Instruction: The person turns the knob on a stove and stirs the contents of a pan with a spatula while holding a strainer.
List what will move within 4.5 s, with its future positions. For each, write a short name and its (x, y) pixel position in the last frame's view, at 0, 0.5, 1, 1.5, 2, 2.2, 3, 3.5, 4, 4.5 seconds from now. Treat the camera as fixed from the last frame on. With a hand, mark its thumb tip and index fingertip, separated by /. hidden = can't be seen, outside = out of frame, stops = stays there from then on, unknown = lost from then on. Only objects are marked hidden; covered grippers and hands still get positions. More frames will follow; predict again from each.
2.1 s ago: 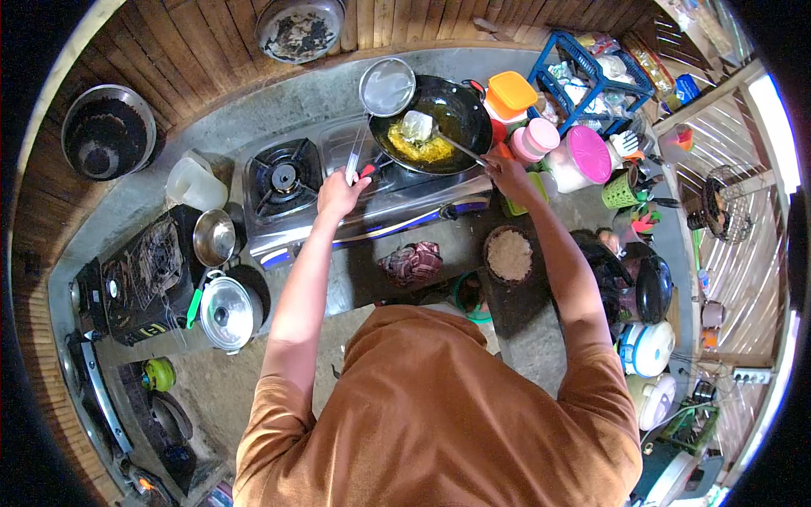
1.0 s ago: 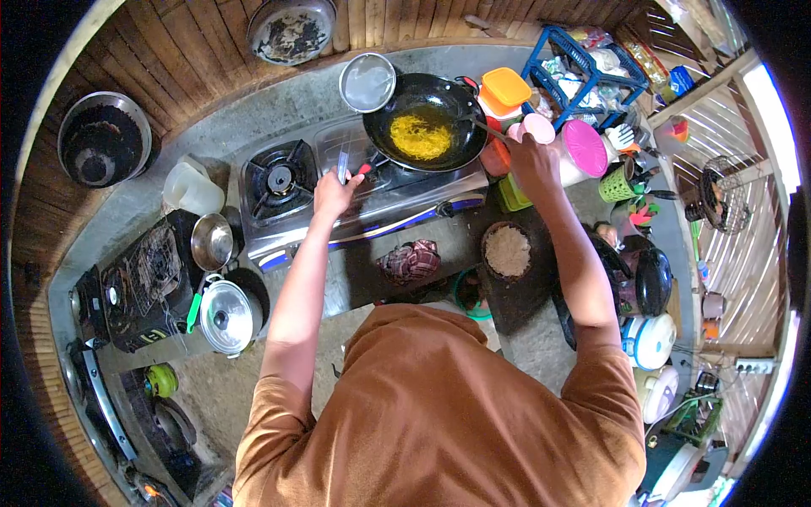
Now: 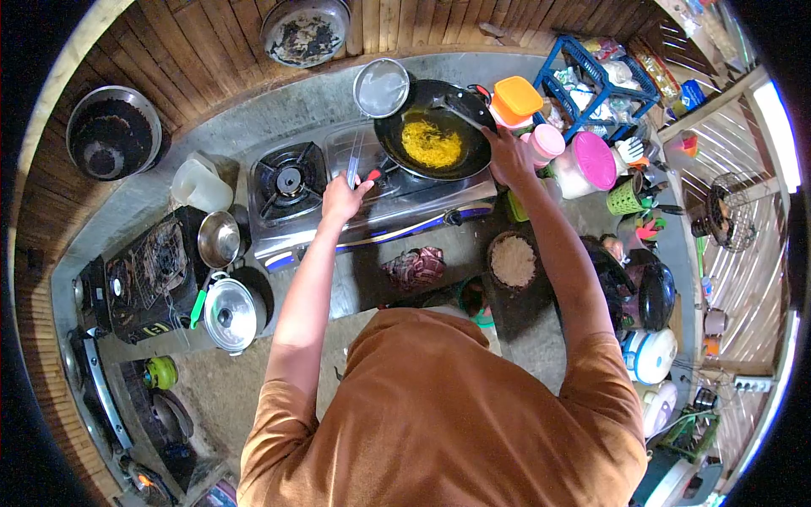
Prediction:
metal spatula: (460, 114) (462, 126) (434, 129) (460, 169) (474, 168) (456, 159) (488, 136) (473, 137) (447, 146) (468, 157)
right hand: (496, 147)/(485, 127) (488, 157)/(482, 138) (458, 163)/(457, 151) (508, 199)/(500, 187) (518, 198)/(508, 189) (497, 193)/(489, 180) (524, 173)/(521, 156) (504, 168)/(503, 163) (488, 175)/(481, 164) (508, 184)/(504, 180)

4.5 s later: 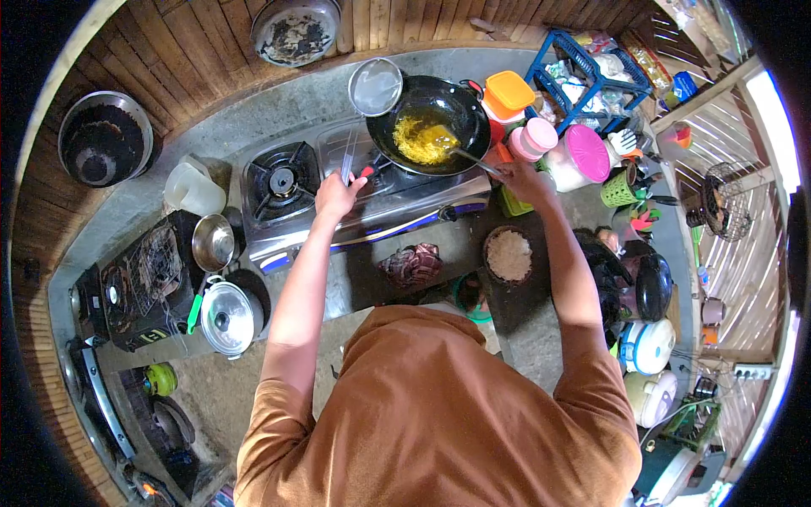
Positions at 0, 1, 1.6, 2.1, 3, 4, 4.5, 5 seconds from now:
metal spatula: (461, 152) (463, 135) (449, 152) (446, 137) (437, 155) (457, 125) (430, 147) (471, 172)
right hand: (502, 178)/(499, 174) (500, 166)/(502, 162) (499, 175)/(497, 176) (473, 159)/(471, 152) (480, 196)/(464, 177) (486, 157)/(476, 139) (466, 180)/(456, 164) (515, 208)/(503, 189)

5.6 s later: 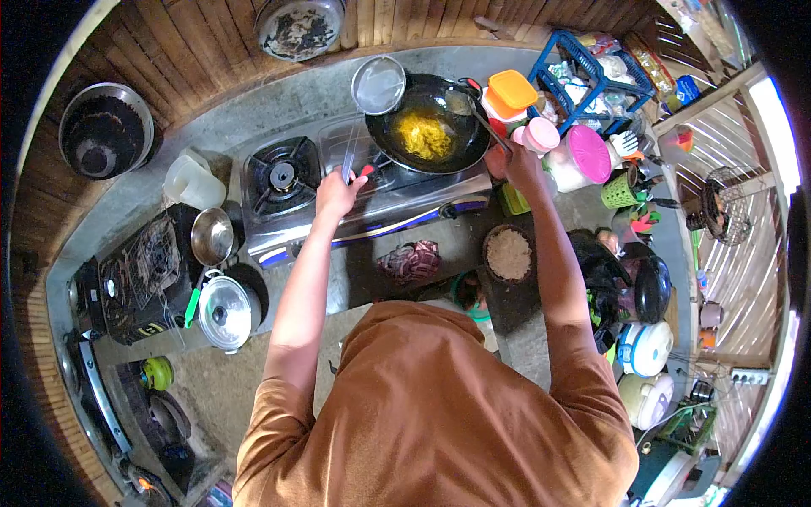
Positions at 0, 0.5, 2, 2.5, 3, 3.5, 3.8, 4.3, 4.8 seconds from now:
metal spatula: (479, 118) (456, 136) (468, 136) (473, 147) (493, 129) (483, 121) (458, 125) (475, 123) (464, 155)
left hand: (365, 180)/(350, 181) (365, 179)/(351, 181) (386, 186)/(367, 192) stops
right hand: (503, 149)/(507, 151) (500, 172)/(496, 171) (511, 160)/(504, 150) (512, 167)/(508, 163) (522, 160)/(519, 153) (512, 150)/(507, 144) (492, 148)/(489, 141) (516, 156)/(510, 143) (507, 172)/(499, 165)

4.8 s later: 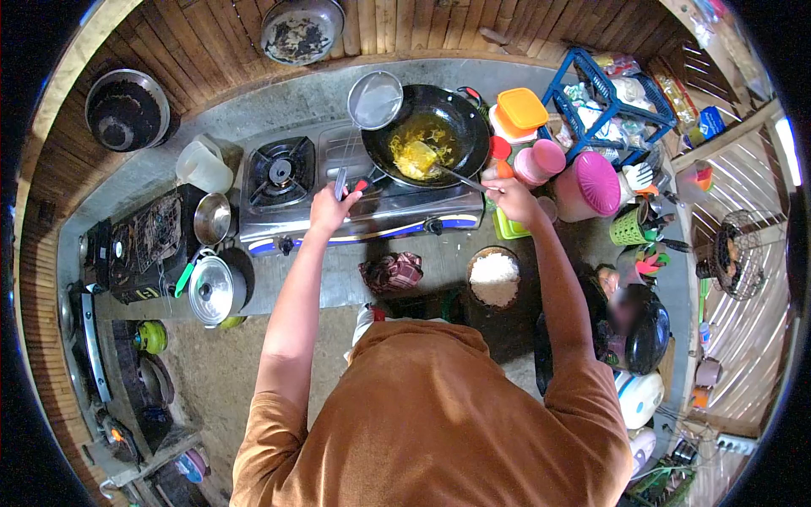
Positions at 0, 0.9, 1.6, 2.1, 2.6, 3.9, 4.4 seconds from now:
metal spatula: (445, 170) (440, 148) (441, 164) (446, 134) (451, 168) (447, 178) (450, 132)
right hand: (488, 192)/(482, 183) (482, 183)/(478, 173) (487, 189)/(483, 181) (479, 160)/(480, 151) (508, 205)/(498, 191) (491, 213)/(477, 195) (476, 166)/(472, 149)

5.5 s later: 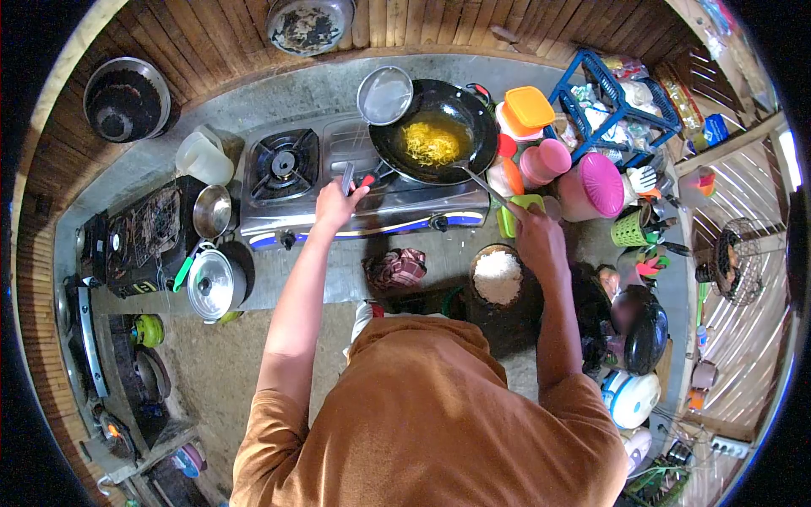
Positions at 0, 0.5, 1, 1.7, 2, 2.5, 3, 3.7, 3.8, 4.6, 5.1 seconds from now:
metal spatula: (479, 181) (478, 132) (462, 164) (458, 135) (441, 154) (479, 155) (451, 151) (423, 161) (425, 162) (431, 150) (434, 148)
right hand: (521, 223)/(513, 205) (507, 173)/(505, 160) (498, 184)/(497, 181) (492, 167)/(491, 159) (489, 187)/(486, 176) (499, 195)/(503, 180) (479, 198)/(481, 188) (463, 202)/(462, 193) (471, 212)/(469, 197) (466, 199)/(460, 177) (461, 186)/(459, 167)

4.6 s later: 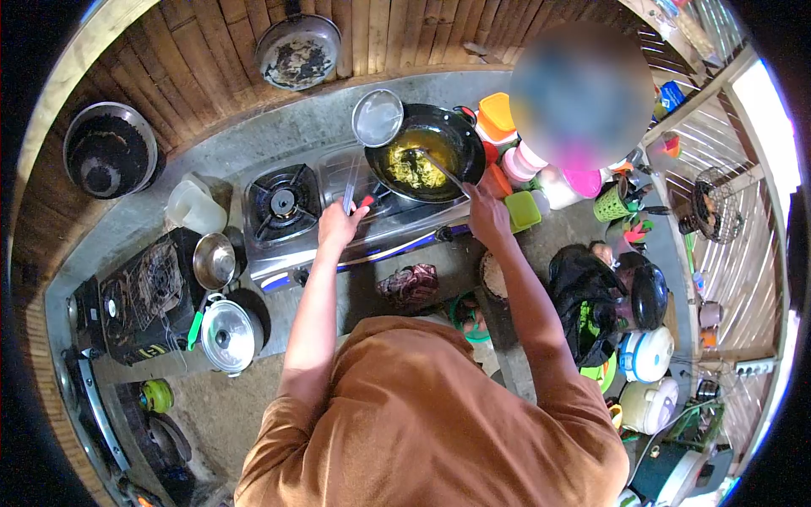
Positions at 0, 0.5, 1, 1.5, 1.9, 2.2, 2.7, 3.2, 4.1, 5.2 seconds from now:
metal spatula: (438, 166) (440, 163) (471, 189) (453, 176) (475, 157) (461, 165) (472, 155) (452, 188) (439, 168) (466, 175)
right hand: (477, 205)/(469, 186) (471, 194)/(465, 178) (518, 224)/(508, 209) (487, 216)/(478, 194) (499, 193)/(499, 177) (492, 198)/(490, 192) (501, 191)/(497, 183) (487, 205)/(484, 200) (480, 196)/(476, 192) (520, 210)/(512, 198)

